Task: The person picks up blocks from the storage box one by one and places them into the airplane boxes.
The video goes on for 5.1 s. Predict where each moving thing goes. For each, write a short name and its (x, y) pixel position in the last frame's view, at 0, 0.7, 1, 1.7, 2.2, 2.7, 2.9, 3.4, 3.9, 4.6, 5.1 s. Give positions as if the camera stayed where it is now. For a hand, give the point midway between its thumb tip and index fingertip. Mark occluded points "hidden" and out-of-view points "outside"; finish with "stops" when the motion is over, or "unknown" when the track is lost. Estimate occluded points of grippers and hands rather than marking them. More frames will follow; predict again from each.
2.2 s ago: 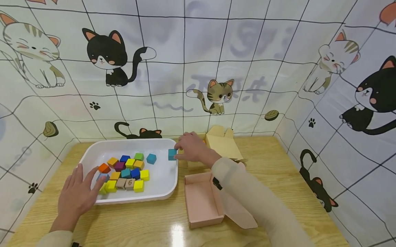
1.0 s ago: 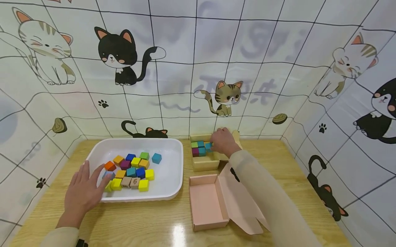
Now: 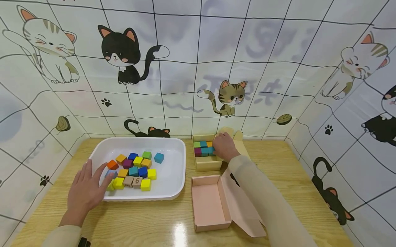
yellow block: (152, 174) (152, 174) (152, 174) (152, 174) (152, 174) (152, 174) (151, 174) (157, 167) (179, 149) (201, 154) (199, 155)
right hand: (218, 153) (217, 151) (206, 147) (169, 163) (157, 175) (156, 175) (156, 175) (161, 167) (183, 149) (204, 153) (202, 156)

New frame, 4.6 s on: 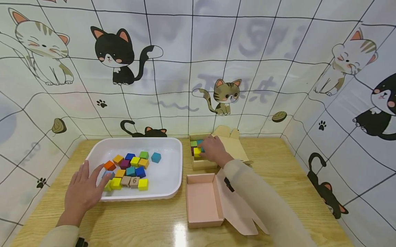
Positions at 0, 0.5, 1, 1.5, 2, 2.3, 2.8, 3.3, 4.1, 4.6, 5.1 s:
yellow block: (143, 185) (143, 185) (143, 185) (143, 185) (143, 185) (143, 185) (143, 185) (142, 184) (142, 184) (145, 183) (155, 169)
right hand: (200, 151) (198, 155) (198, 155) (196, 150) (176, 157) (161, 173) (148, 186) (148, 186) (148, 186) (150, 184) (160, 170)

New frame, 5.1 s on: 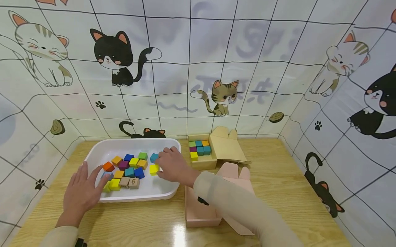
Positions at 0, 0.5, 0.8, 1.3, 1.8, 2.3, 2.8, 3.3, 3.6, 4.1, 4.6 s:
yellow block: (154, 169) (178, 151) (194, 145) (202, 151) (201, 154) stops
right hand: (159, 170) (183, 150) (198, 146) (207, 150) (205, 152) (205, 154) (207, 156) (200, 149) (188, 147) (178, 153) (166, 156)

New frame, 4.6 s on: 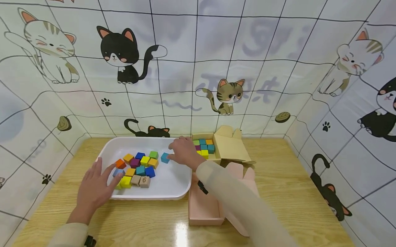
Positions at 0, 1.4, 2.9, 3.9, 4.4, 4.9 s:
teal block: (165, 158) (159, 156) (211, 148) (211, 152) stops
right hand: (170, 154) (164, 160) (213, 149) (211, 154) (205, 146) (185, 151)

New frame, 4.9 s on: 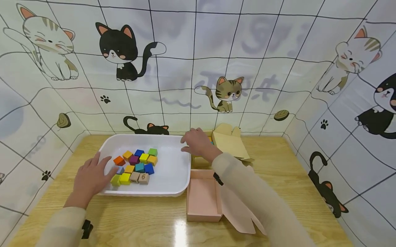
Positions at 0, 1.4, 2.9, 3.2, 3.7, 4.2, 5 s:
wooden block with number 6: (144, 178) (143, 179) (173, 147) (194, 141) (201, 149) (198, 152) (197, 153)
right hand: (184, 148) (146, 179) (178, 148) (197, 143) (202, 152) stops

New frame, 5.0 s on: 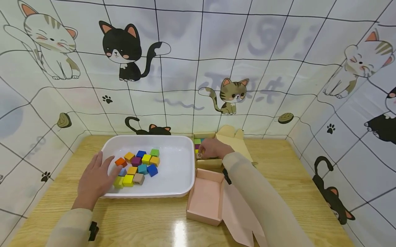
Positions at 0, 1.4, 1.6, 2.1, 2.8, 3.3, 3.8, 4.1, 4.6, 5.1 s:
dark blue block: (152, 170) (152, 170) (152, 170) (152, 170) (154, 174) (152, 171) (164, 154) (183, 142) (205, 144) (208, 154)
right hand: (202, 156) (179, 154) (168, 163) (156, 170) (158, 175) (156, 172) (168, 155) (187, 142) (209, 144) (211, 154)

